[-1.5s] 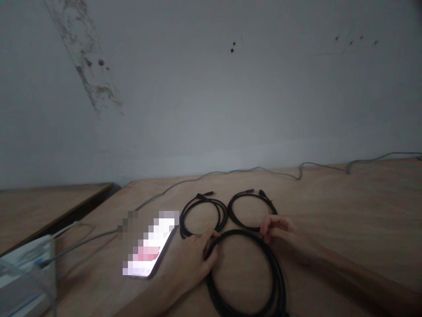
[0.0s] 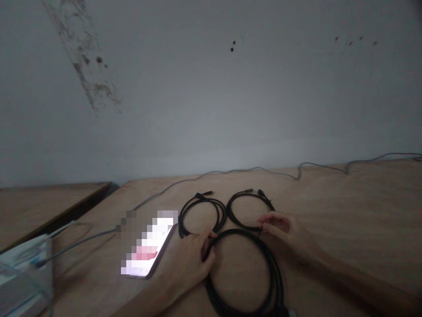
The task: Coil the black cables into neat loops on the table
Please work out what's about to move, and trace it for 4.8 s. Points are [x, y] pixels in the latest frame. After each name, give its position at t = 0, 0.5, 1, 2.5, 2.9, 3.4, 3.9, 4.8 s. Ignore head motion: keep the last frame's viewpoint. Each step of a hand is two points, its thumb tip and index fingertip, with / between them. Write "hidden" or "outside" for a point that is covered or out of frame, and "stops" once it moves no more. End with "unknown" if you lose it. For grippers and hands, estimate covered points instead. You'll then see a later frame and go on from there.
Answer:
black coiled cable: [244, 275] [243, 278] [241, 276] [238, 251] [241, 236] [252, 224] [252, 219] [253, 216]
black coiled cable: [202, 217] [202, 217] [202, 217] [202, 217] [202, 217] [202, 217] [202, 218] [213, 242]
left hand: [211, 249]/[216, 241] [215, 244]/[208, 251] [212, 252]/[200, 262] [210, 238]/[201, 258] [217, 242]/[209, 259] [217, 245]/[205, 262] [213, 243]/[215, 244] [218, 254]/[214, 266]
right hand: [261, 222]/[261, 223] [271, 213]/[278, 232] [267, 207]/[283, 229] [267, 262]/[257, 261] [265, 226]/[259, 226] [263, 255]/[254, 241] [262, 242]/[255, 241] [263, 230]/[254, 226]

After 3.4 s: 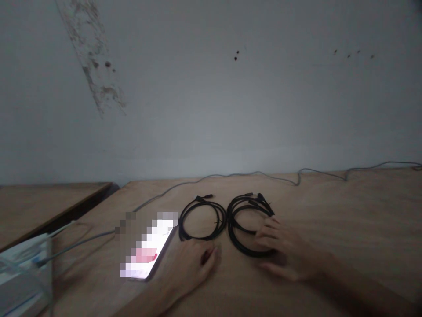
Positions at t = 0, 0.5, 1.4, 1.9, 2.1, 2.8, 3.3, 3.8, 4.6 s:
black coiled cable: [253, 228] [253, 224] [253, 220] [253, 220] [253, 220] [249, 208] stops
black coiled cable: [202, 220] [203, 221] [213, 245] [213, 247] [214, 248] [215, 248] [216, 248] [221, 262] [239, 276]
left hand: [217, 248]/[205, 266] [213, 247]/[215, 247] [218, 258]/[214, 270] [214, 245]/[212, 260] [215, 247]/[214, 260] [212, 245]/[214, 251] [207, 244]/[206, 237] [199, 239]/[198, 238] [213, 258]/[202, 258]
right hand: [262, 260]/[254, 246] [261, 246]/[255, 246] [263, 235]/[254, 230] [257, 244]/[250, 241] [258, 244]/[254, 243] [254, 225]/[248, 224] [257, 243]/[237, 236] [257, 261]/[246, 258] [261, 249]/[254, 244]

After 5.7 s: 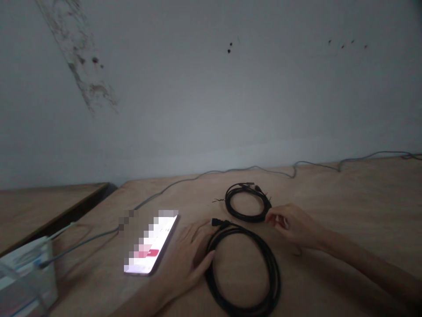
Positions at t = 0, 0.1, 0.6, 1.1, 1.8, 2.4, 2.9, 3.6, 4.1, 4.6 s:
thin black twist tie: hidden hidden hidden hidden hidden hidden [265, 223] [269, 232] [268, 232] [256, 230]
left hand: [214, 253]/[219, 230] [216, 257]/[222, 229] [221, 257]/[226, 236] [221, 255]/[223, 237] [218, 249]/[222, 237] [225, 241]/[229, 228] [229, 234]/[230, 229] [221, 233]/[225, 228] stops
right hand: [276, 228]/[266, 226] [283, 229]/[273, 228] [290, 237]/[282, 239] [275, 229]/[265, 232] [272, 235]/[272, 238] [272, 227]/[267, 216] [271, 225]/[262, 224] [269, 227]/[266, 230] [269, 229]/[266, 233] [256, 229]/[256, 233]

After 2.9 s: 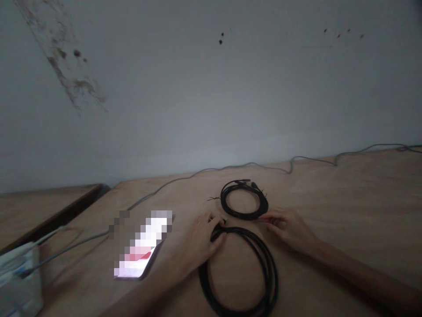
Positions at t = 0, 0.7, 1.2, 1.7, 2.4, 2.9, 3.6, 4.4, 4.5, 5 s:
thin black twist tie: [260, 221] [264, 230] [263, 230] [251, 228] [251, 231] stops
left hand: [223, 234]/[225, 228] [215, 233]/[219, 227] [214, 232]/[218, 231] [216, 233]/[220, 230] [217, 232]/[221, 233] [216, 232]/[220, 231] [216, 233]/[221, 232] [216, 230]/[219, 231] [216, 229]/[218, 231] [218, 225]/[220, 226]
right hand: [266, 223]/[258, 222] [264, 225]/[262, 228] [264, 226]/[262, 230] [251, 227]/[252, 231] [251, 231]/[252, 235] [251, 231]/[255, 232] [251, 235]/[250, 236] [250, 232]/[249, 236] stops

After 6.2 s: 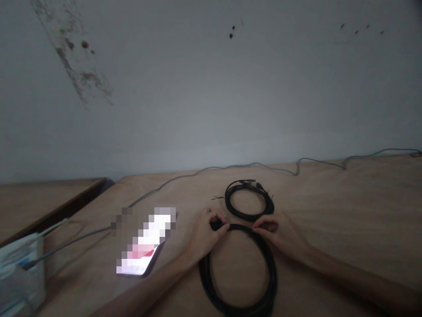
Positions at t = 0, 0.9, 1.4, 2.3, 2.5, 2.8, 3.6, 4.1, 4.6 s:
right hand: [254, 229]/[252, 231] [258, 246]/[249, 242] [255, 233]/[252, 234] [254, 238]/[252, 235] [254, 243]/[248, 240] [253, 237]/[246, 235] [255, 234]/[253, 235] [260, 237]/[258, 240] [263, 239]/[259, 247]

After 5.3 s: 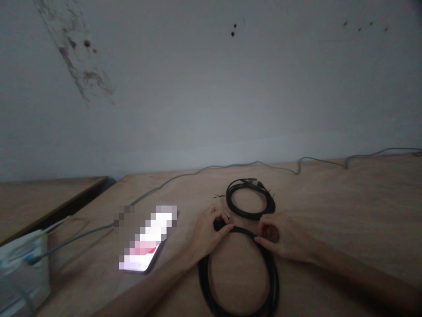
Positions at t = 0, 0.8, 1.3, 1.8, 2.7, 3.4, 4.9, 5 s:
left hand: [232, 225]/[229, 225] [231, 226]/[229, 225] [231, 225]/[229, 225] [231, 225]/[229, 226] [232, 224]/[229, 224] [232, 226]/[230, 226] [224, 234]/[222, 220] [220, 241]/[217, 223]
right hand: [259, 239]/[263, 238] [256, 240]/[251, 237] [259, 240]/[262, 237] [261, 240]/[263, 240] [261, 239]/[264, 244] [256, 244]/[267, 246] [255, 240]/[261, 245] [254, 239]/[258, 244]

